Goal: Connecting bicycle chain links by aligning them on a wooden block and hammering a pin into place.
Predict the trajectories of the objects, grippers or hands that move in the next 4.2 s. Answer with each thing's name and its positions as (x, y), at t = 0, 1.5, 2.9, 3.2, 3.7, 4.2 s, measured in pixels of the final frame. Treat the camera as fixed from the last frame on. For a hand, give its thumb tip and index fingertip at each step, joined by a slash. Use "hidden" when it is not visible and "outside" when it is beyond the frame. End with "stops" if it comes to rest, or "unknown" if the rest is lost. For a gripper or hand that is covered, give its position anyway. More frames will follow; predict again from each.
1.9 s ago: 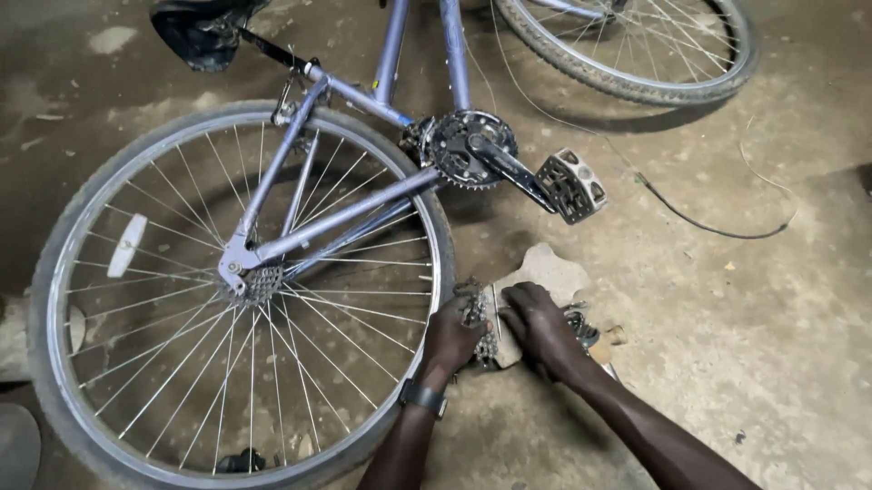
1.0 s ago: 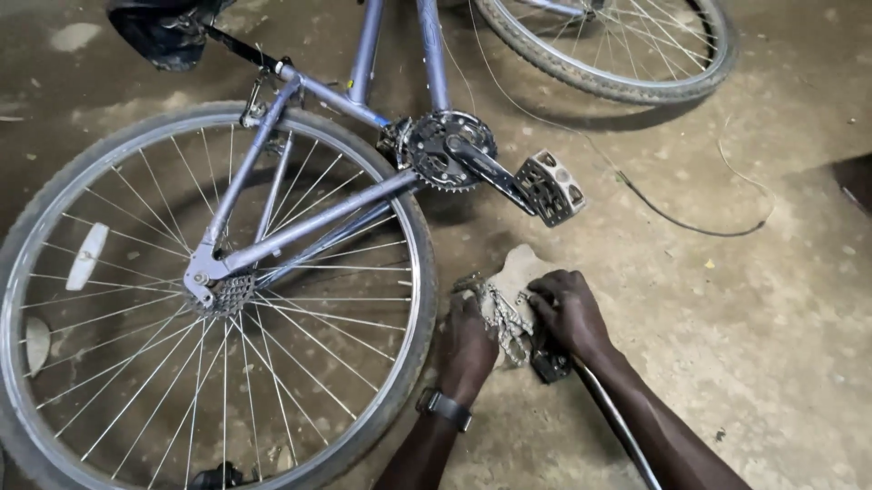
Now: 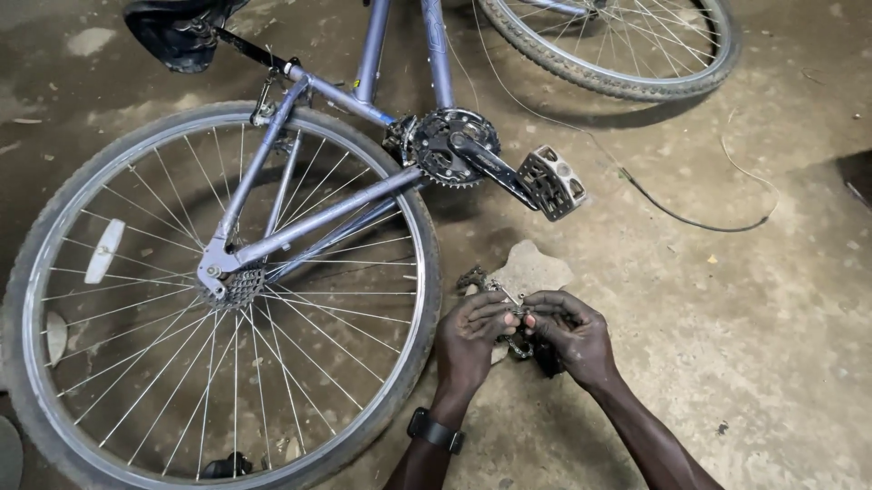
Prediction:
bicycle chain: (510, 316) (502, 316) (465, 316) stops
black rear derailleur with red pulley: (228, 467) hidden (261, 471) outside (253, 315) (282, 305)
left hand: (508, 318)/(501, 297) (486, 330)/(489, 316) (255, 461)/(210, 447) outside (251, 295)/(271, 281) (256, 301)/(257, 302)
right hand: (528, 319)/(529, 299) (531, 289)/(531, 280) (301, 413)/(296, 411) (261, 402)/(267, 392) (268, 274)/(280, 286) (348, 372)/(348, 365)

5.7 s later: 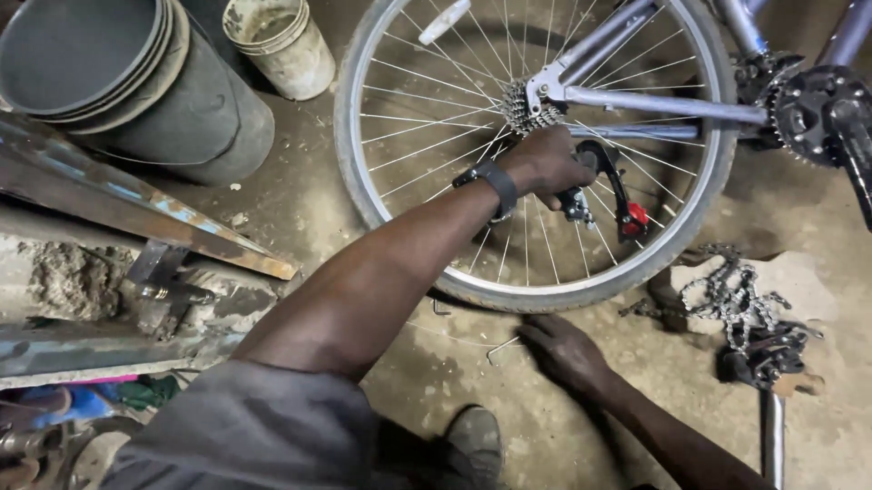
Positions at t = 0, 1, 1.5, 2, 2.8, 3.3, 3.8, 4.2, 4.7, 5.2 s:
black rear derailleur with red pulley: (599, 193) (648, 224) (719, 258) (657, 291) hidden hidden hidden hidden hidden hidden
spring-loaded pivot bolt with metal bracket: hidden hidden hidden (704, 356) outside outside outside outside outside outside
left hand: (587, 182)/(577, 181) (637, 211)/(612, 200) (717, 244)/(690, 223) (649, 273)/(649, 264) outside outside outside outside outside outside
right hand: (529, 348)/(516, 327) (455, 348)/(455, 327) (621, 368)/(616, 341) (718, 377)/(694, 369) outside outside outside outside outside outside

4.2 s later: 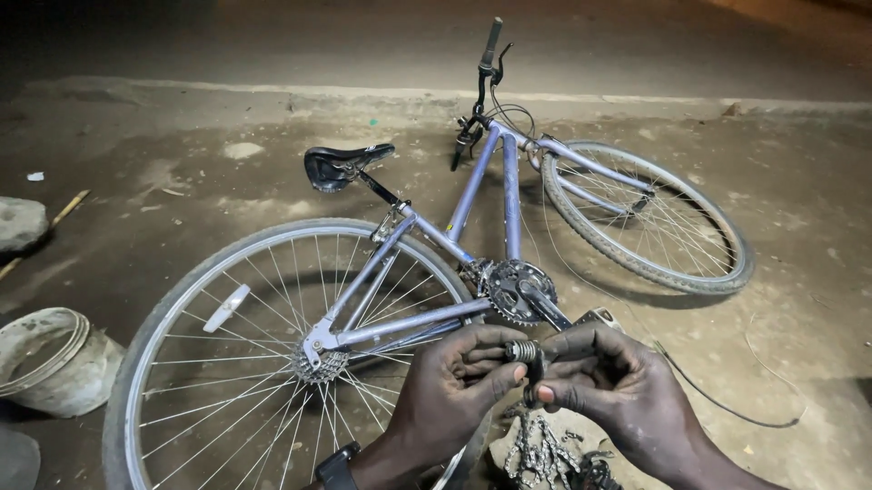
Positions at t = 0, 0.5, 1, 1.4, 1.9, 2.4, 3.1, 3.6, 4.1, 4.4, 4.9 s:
spring-loaded pivot bolt with metal bracket: (526, 358) (523, 359) (524, 363) (527, 366) (529, 372) (526, 377) (520, 371) stops
left hand: (518, 384)/(524, 346) (512, 384)/(521, 346) (503, 383)/(522, 348) (507, 384)/(521, 357) (512, 392)/(525, 366) (521, 392)/(526, 368) (525, 393)/(519, 352) (519, 393)/(510, 340) (522, 392)/(510, 341) (515, 389)/(510, 337) (511, 387)/(510, 329)
right hand: (550, 392)/(549, 358) (537, 403)/(545, 358) (535, 403)/(535, 343) (535, 408)/(536, 348) (533, 409)/(538, 352) (533, 412)/(529, 352) (543, 392)/(512, 350) (546, 380)/(513, 354) stops

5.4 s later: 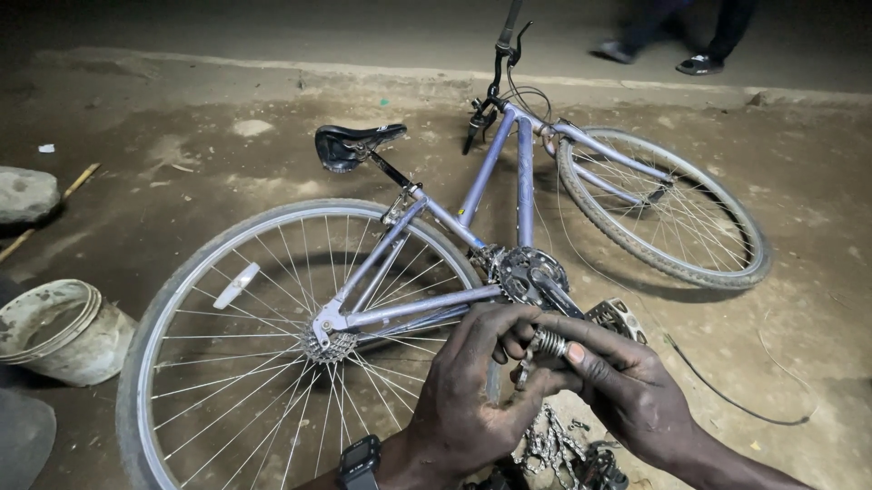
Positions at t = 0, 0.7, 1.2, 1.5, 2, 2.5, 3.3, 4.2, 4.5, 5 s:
left hand: (549, 379)/(535, 313) (523, 360)/(523, 320) (515, 358)/(520, 322) (521, 358)/(517, 323) (519, 343)/(520, 330) (525, 355)/(520, 340) (523, 356)/(521, 342) (518, 351)/(511, 329) (523, 359)/(514, 336) (531, 371)/(519, 349)
right hand: (573, 360)/(540, 320) (579, 345)/(541, 319) (564, 356)/(537, 317) (560, 357)/(540, 325) (561, 350)/(544, 335) (557, 354)/(543, 338) (563, 358)/(543, 345) (557, 365)/(536, 338) (558, 363)/(540, 337) (560, 364)/(546, 332)

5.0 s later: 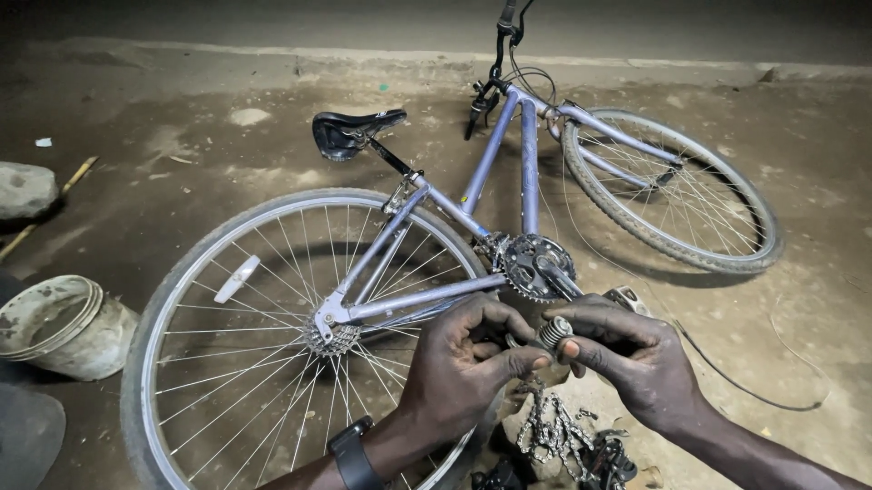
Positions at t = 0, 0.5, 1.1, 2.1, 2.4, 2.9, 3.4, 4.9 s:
spring-loaded pivot bolt with metal bracket: (550, 335) (546, 332) (545, 335) (551, 338) (557, 341) (561, 339) (562, 336) (572, 386)
left hand: (537, 361)/(524, 337) (545, 364)/(529, 342) (529, 356)/(516, 324) (540, 365)/(537, 335) (545, 369)/(547, 338) (542, 371)/(554, 346) (563, 357)/(569, 321) (563, 395)/(569, 376)
right hand: (566, 352)/(551, 320) (566, 349)/(547, 316) (567, 356)/(554, 321) (578, 362)/(564, 327) (580, 362)/(570, 331) (578, 366)/(574, 337) (576, 369)/(580, 335) (592, 384)/(575, 368)

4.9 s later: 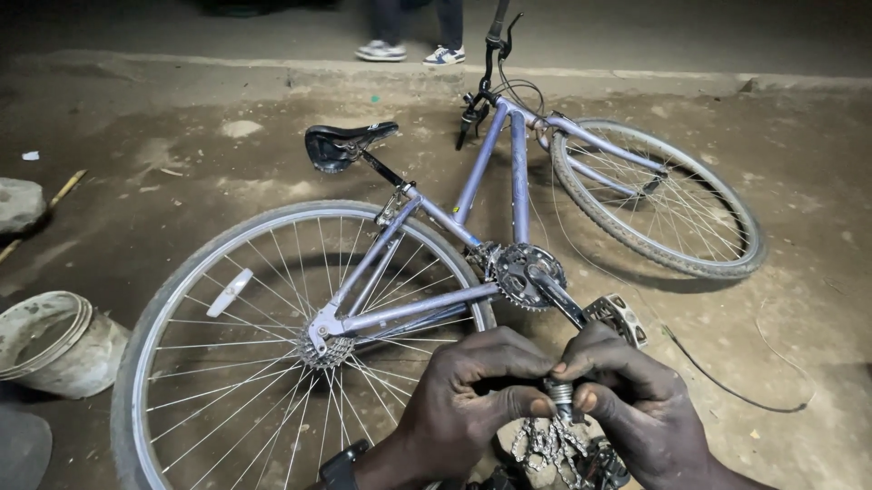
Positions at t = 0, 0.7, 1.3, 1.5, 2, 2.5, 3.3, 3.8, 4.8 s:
spring-loaded pivot bolt with metal bracket: (560, 395) (556, 401) (561, 415) (559, 416) (558, 416) (552, 420) (534, 357) (539, 355) (562, 355)
left hand: (551, 405)/(557, 385) (544, 415)/(549, 392) (548, 431)/(555, 393) (546, 424)/(552, 401) (543, 427)/(568, 406) (542, 433)/(566, 410) (531, 372)/(534, 334) (529, 337)/(523, 332) (542, 318)/(540, 328)
right hand: (580, 392)/(564, 376) (570, 418)/(554, 379) (579, 431)/(562, 394) (576, 432)/(561, 398) (572, 449)/(582, 376) (568, 451)/(580, 390) (549, 379)/(545, 360) (557, 370)/(547, 350) (581, 319)/(561, 333)

